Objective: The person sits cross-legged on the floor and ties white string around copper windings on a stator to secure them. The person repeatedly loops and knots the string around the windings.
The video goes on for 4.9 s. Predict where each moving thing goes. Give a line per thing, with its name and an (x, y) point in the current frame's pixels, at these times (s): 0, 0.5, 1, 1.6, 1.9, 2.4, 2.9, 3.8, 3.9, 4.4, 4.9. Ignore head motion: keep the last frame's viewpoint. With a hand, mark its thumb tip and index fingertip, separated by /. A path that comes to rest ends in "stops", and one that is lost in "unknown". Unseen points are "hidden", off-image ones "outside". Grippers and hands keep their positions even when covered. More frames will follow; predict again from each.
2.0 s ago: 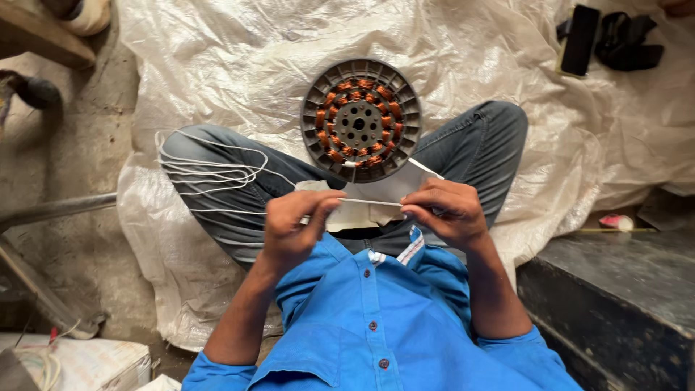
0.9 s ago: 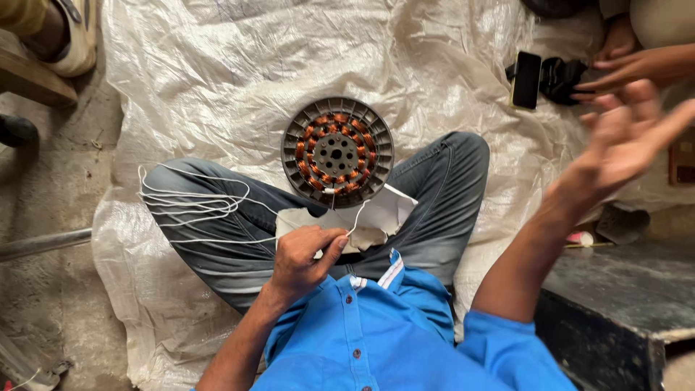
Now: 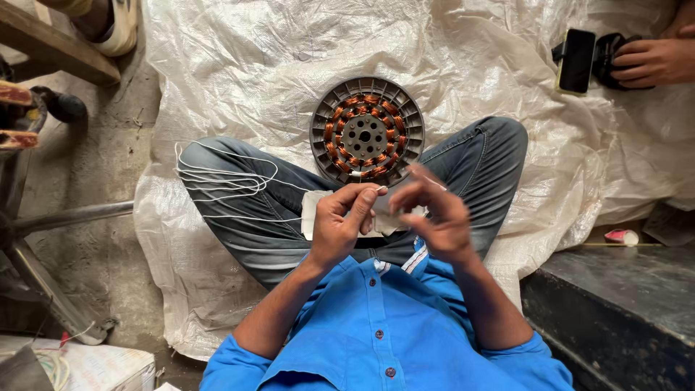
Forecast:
white string: (258, 187) (261, 189) (262, 185) (262, 188) (263, 184) (264, 185) (244, 181) (268, 186) (266, 184) (260, 185) (259, 185)
left hand: (371, 196)/(383, 193) (370, 203)/(382, 203) (391, 233)/(397, 227) (415, 267)/(417, 249) (383, 220)/(378, 194) (396, 232)/(396, 205) (280, 152)/(296, 145) (196, 157)/(216, 152) (204, 156)/(225, 151) (325, 192)/(330, 193) (368, 215)/(373, 204)
right hand: (401, 225)/(414, 166) (419, 201)/(418, 180) (463, 186)/(458, 173) (508, 165)/(512, 139) (413, 216)/(404, 210) (415, 210)/(412, 197) (419, 203)/(425, 163) (366, 229)/(367, 206) (523, 196)/(468, 136) (402, 226)/(401, 188) (389, 215)/(386, 209)

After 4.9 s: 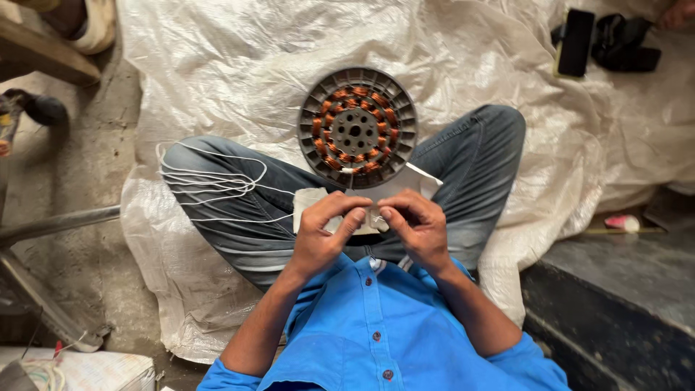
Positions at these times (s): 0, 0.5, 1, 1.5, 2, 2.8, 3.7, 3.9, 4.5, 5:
left hand: (363, 213)/(368, 202) (362, 209)/(360, 201) (359, 205)/(358, 201) (363, 212)/(361, 207) (368, 213)/(366, 205) (368, 209)/(366, 204) (344, 186)/(338, 178) (343, 185)/(338, 178) (345, 185)/(339, 177) (350, 188)/(344, 186)
right hand: (385, 211)/(382, 205) (390, 207)/(392, 199) (615, 172)/(564, 102) (664, 176)/(631, 104) (381, 222)/(377, 204) (396, 214)/(399, 206) (376, 166)/(382, 163) (377, 161)/(383, 158) (375, 162)/(379, 157) (365, 154)/(368, 148)

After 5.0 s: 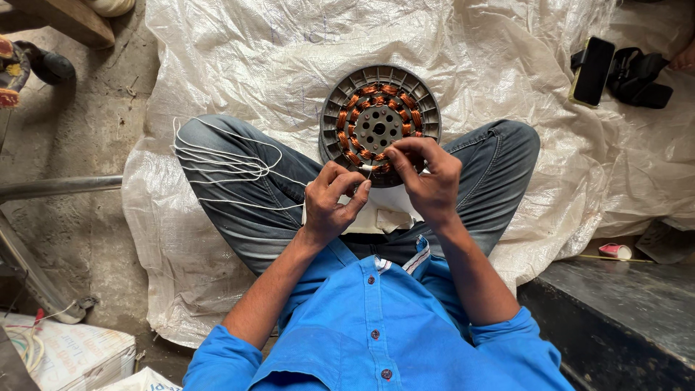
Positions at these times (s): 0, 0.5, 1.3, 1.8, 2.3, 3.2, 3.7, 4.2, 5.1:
white string: (263, 169) (264, 170) (348, 206) (361, 205) (366, 203) (372, 175) (386, 174) (375, 173) (372, 170)
left hand: (369, 184)/(363, 181) (368, 181)/(376, 170) (384, 237)/(388, 227) (385, 269)/(388, 264) (387, 250)/(393, 251) (368, 202)/(378, 203) (367, 205)/(372, 201) (343, 191)/(344, 182) (220, 217)/(217, 179)
right hand: (391, 151)/(395, 146) (384, 155)/(390, 145) (349, 311)/(334, 283) (428, 201)/(410, 192) (397, 197)/(389, 193) (425, 185)/(434, 168) (584, 167)/(585, 169) (410, 180)/(428, 159) (409, 177)/(417, 171)

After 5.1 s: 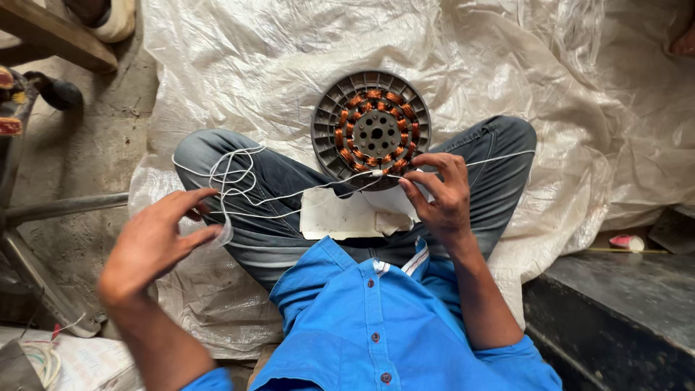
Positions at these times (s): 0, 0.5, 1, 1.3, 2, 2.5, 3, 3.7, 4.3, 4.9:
white string: (364, 176) (380, 176) (381, 175) (377, 173) (366, 173) stops
left hand: (218, 230)/(215, 193) (360, 184)/(352, 166) (373, 190)/(361, 179) (363, 179)/(356, 174) (350, 160)/(342, 165) (340, 187)/(335, 190) (363, 199)/(361, 199) (351, 191)/(353, 185) (320, 208)/(313, 193) (362, 179)/(353, 181)
right hand: (401, 181)/(409, 174) (518, 172)/(520, 175) (419, 190)/(431, 172) (398, 174)/(404, 166) (376, 195)/(380, 188) stops

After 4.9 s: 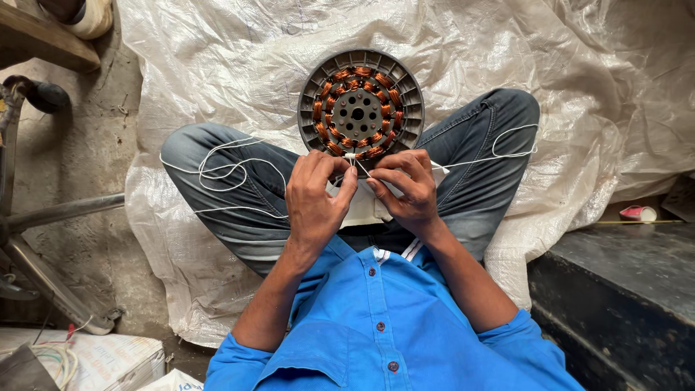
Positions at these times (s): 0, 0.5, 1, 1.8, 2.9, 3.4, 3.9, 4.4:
white string: (356, 164) (359, 164) (363, 163) (370, 163) (369, 164) (371, 164) (384, 163) (373, 163)
left hand: (353, 170)/(344, 172) (361, 173)/(352, 157) (355, 177)/(353, 165) (353, 179)/(361, 161) (337, 165)/(342, 152) (346, 164)/(352, 151) (346, 189)/(348, 176) (182, 112)/(182, 104)
right hand: (368, 181)/(374, 175) (368, 183)/(373, 175) (395, 180)/(398, 176) (386, 179)/(397, 161) (414, 184)/(417, 183) (428, 187)/(431, 186) (548, 169)/(546, 177) (541, 165)/(544, 169)

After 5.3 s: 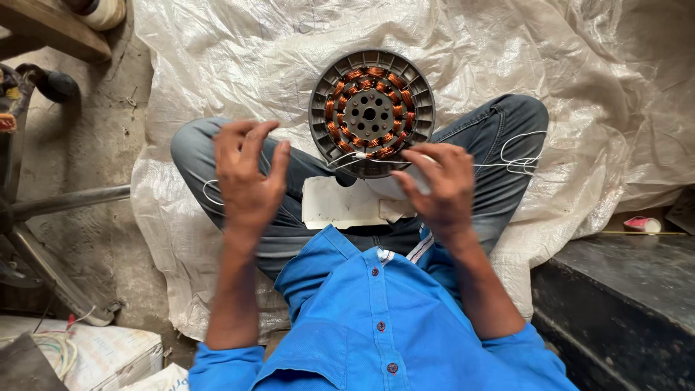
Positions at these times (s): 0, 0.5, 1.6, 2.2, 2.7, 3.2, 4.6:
white string: (378, 161) (383, 163) (459, 160) (488, 160) (477, 161) (484, 165) (482, 176)
left hand: (288, 147)/(276, 125) (351, 165)/(335, 153) (357, 154)/(355, 156) (361, 148)/(363, 140) (355, 146)/(358, 141) (355, 153)/(364, 150) (358, 144)/(367, 133)
right hand: (400, 176)/(410, 158) (409, 172)/(416, 172) (556, 170)/(555, 170) (408, 174)/(423, 155) (519, 160)/(525, 169) (538, 146)/(542, 144) (360, 165)/(365, 151)

